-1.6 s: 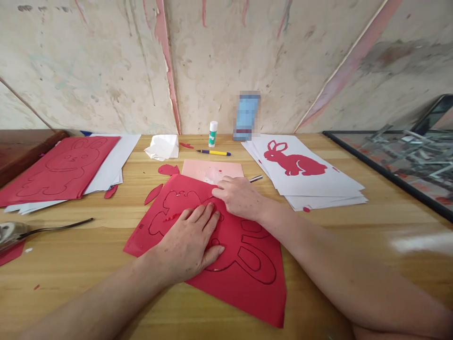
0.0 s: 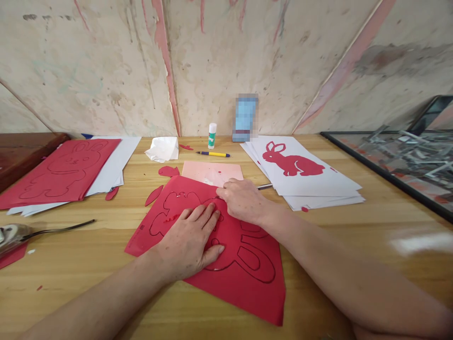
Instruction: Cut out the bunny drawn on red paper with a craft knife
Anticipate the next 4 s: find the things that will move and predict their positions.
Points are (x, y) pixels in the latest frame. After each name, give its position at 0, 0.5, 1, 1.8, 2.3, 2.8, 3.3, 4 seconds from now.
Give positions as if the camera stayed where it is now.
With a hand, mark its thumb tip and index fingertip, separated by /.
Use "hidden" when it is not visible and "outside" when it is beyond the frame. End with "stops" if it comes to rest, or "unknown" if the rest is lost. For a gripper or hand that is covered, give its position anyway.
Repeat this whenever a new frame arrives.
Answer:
metal craft knife: (261, 188) (265, 191) (267, 193) (269, 194) (271, 204) (273, 205) (275, 207) (277, 207)
left hand: (224, 247)/(220, 213) (223, 247)/(220, 213) (223, 247)/(220, 213) (224, 246)/(220, 213) (224, 243)/(220, 214) (221, 231)/(222, 207) stops

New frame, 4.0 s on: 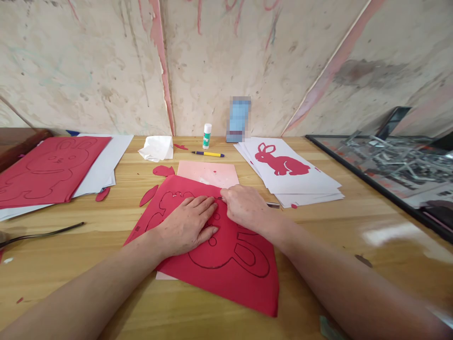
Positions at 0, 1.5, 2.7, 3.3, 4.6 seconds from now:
metal craft knife: (270, 205) (275, 209) (280, 213) (283, 217) (274, 202)
right hand: (227, 200)/(225, 202) (231, 204)/(227, 204) (238, 206)/(233, 209) (239, 209)/(233, 210) (233, 203)/(230, 204)

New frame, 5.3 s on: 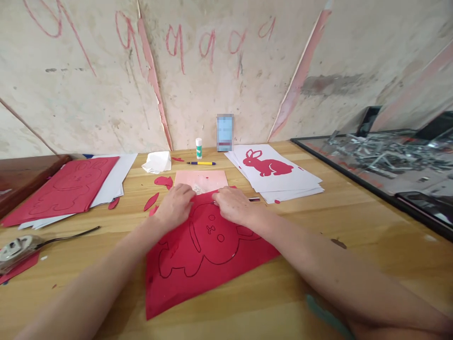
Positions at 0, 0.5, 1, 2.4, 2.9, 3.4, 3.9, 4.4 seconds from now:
metal craft knife: (253, 199) (256, 205) (256, 205) (256, 206) (256, 204) (258, 205) (260, 206) (262, 206)
left hand: (190, 203)/(195, 201) (201, 217)/(212, 211) stops
right hand: (218, 202)/(218, 205) (219, 203)/(218, 206) (221, 203)/(219, 208) (223, 205)/(217, 207) (220, 203)/(216, 207) (224, 204)/(218, 207) stops

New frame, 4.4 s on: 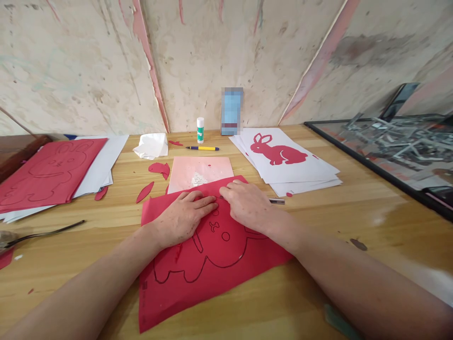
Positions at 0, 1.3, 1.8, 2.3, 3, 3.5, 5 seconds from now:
red paper sheet with bunny outline: (208, 241) (208, 241) (208, 240) (209, 240) (205, 240) (205, 242) (198, 224)
metal craft knife: (274, 201) (281, 197) (282, 198) (284, 195) (225, 179) (222, 179) (232, 185)
left hand: (201, 214)/(218, 205) (200, 214)/(218, 205) (200, 214)/(217, 205) (200, 214)/(217, 205) (213, 231)/(221, 217) (214, 237)/(224, 223) (216, 236)/(220, 210)
right hand: (232, 197)/(225, 201) (237, 199)/(233, 204) (239, 199)/(235, 204) (243, 201)/(238, 205) (223, 190)/(221, 178) (220, 190)/(221, 183) (226, 193)/(234, 193)

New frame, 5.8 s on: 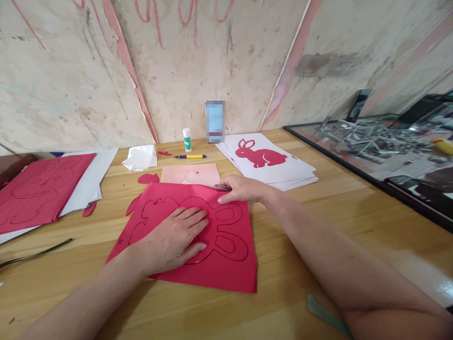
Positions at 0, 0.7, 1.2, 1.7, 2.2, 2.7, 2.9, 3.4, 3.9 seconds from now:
red paper sheet with bunny outline: (187, 231) (178, 221) stops
metal craft knife: (224, 187) (218, 192) (220, 184) (249, 193) stops
right hand: (219, 203)/(224, 197) (210, 204)/(216, 197) (216, 187)/(219, 186) (210, 203)/(213, 208) (212, 205)/(211, 210) stops

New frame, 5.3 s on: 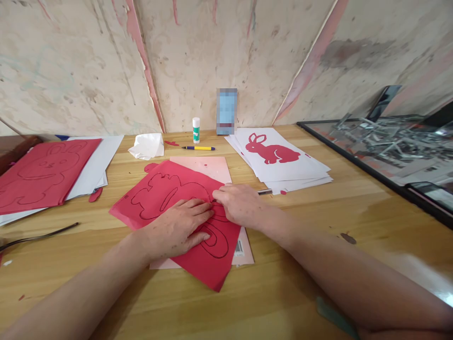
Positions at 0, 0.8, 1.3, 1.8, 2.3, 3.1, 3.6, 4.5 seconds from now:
metal craft knife: (263, 193) (265, 190) (267, 191) (270, 192) (273, 191) (272, 187) (274, 195) (280, 203)
right hand: (224, 202)/(218, 203) (226, 201)/(221, 203) (228, 202)/(222, 203) (232, 201)/(225, 203) (232, 200)/(228, 203) (230, 201)/(228, 202) (231, 201)/(230, 204) (239, 205)/(231, 207)

